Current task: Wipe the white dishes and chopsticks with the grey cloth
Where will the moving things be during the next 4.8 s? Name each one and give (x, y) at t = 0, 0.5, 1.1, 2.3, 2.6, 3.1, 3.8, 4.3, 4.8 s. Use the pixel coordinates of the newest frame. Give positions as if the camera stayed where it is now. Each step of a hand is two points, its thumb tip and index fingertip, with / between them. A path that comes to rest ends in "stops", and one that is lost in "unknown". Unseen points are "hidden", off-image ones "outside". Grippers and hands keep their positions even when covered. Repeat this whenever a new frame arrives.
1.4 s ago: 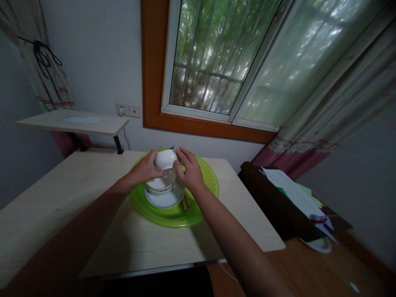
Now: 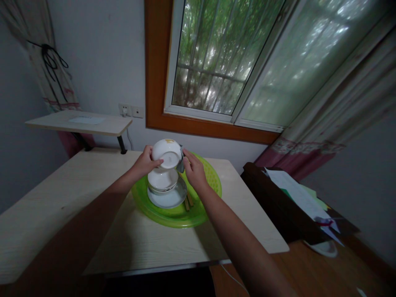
white bowl with flower pattern: (166, 153) (166, 156) (166, 153) (166, 155) (169, 160) (165, 154) (170, 159) (169, 160) (168, 162)
grey cloth: (182, 160) (181, 152) (183, 161) (182, 155) (182, 154) (181, 156) (185, 156) (179, 151) (174, 154)
left hand: (163, 160)/(156, 151) (165, 164)/(159, 155) (162, 160)/(156, 153) (162, 159)/(157, 153) (165, 167)/(162, 157) (161, 157)/(155, 152) (167, 167)/(164, 152) (167, 169)/(165, 151) (168, 172)/(168, 154)
right hand: (185, 159)/(181, 150) (176, 167)/(172, 151) (185, 159)/(182, 151) (179, 163)/(180, 149) (176, 165)/(178, 149) (177, 163)/(180, 150) (176, 167)/(181, 150) (176, 169)/(177, 150) (174, 167)/(170, 153)

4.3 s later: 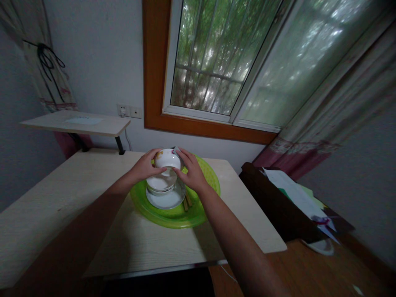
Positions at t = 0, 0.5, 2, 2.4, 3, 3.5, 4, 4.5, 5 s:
grey cloth: (178, 152) (172, 155) (172, 156) (177, 153) (176, 152) (185, 158) (186, 159) (181, 149) (171, 149)
right hand: (174, 169)/(176, 151) (173, 167)/(169, 154) (172, 167)/(166, 155) (181, 161)/(175, 153) (171, 168)/(168, 152) (174, 166)/(183, 147) (175, 165)/(183, 148) (175, 165)/(179, 148) (169, 173)/(163, 159)

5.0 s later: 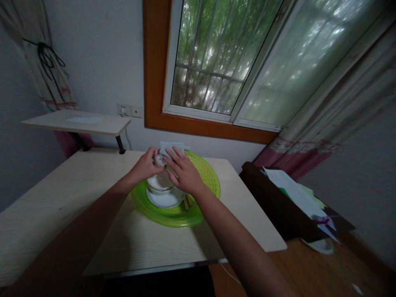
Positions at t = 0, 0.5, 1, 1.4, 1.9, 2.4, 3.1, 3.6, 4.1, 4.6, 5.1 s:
grey cloth: (172, 148) (184, 157) (187, 158) (181, 152) (178, 150) (176, 149) (177, 150) (175, 149) (182, 154) (177, 150) (176, 151)
right hand: (170, 172)/(163, 158) (176, 164)/(181, 147) (175, 165)/(183, 148) (174, 167)/(179, 148) (173, 167)/(171, 152) (177, 165)/(172, 151) (174, 168)/(169, 153) (177, 165)/(172, 151) (181, 160)/(181, 149) (175, 168)/(174, 150) (177, 166)/(174, 151)

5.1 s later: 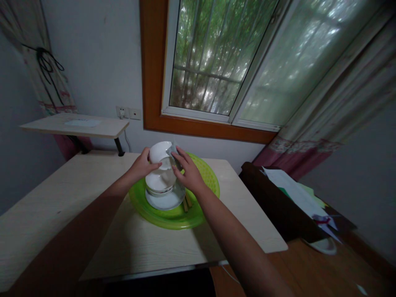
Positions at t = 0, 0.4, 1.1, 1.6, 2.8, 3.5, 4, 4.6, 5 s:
white bowl with flower pattern: (162, 154) (167, 157) (168, 159) (164, 160) (165, 162) (162, 157) stops
grey cloth: (174, 153) (184, 159) (181, 156) (174, 152) (177, 155) (179, 151) (174, 152) stops
left hand: (161, 164)/(154, 156) (162, 167)/(157, 158) (166, 169)/(162, 153) (165, 170)/(159, 157) (165, 174)/(161, 160) (163, 166)/(155, 156) stops
right hand: (175, 168)/(171, 153) (172, 167)/(180, 149) (172, 168)/(177, 149) (173, 167)/(171, 153) (179, 162)/(175, 155) (178, 165)/(173, 156) (175, 166)/(170, 155) (171, 171)/(162, 161) (175, 168)/(166, 158)

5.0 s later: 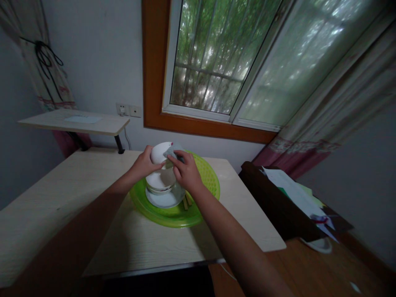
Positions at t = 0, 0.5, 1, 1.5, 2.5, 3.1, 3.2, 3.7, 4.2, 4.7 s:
grey cloth: (173, 152) (179, 165) (184, 160) (185, 158) (178, 150) stops
right hand: (175, 166)/(167, 156) (181, 161)/(177, 156) (174, 165)/(184, 155) (174, 167)/(184, 154) (174, 165)/(172, 150) (174, 166)/(171, 152) (173, 167)/(168, 153) (178, 161)/(176, 149) (179, 160)/(176, 149) (173, 165)/(169, 152)

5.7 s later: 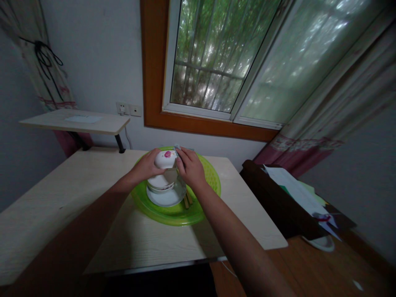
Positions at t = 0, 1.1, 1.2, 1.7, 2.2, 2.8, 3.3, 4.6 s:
grey cloth: (179, 150) (177, 149) (177, 149) (181, 152) (175, 149) (185, 159) (184, 155) (185, 159)
right hand: (178, 159)/(174, 149) (176, 162)/(170, 150) (178, 161)/(174, 149) (180, 159)/(178, 147) (171, 168)/(167, 152) (172, 164)/(180, 149) stops

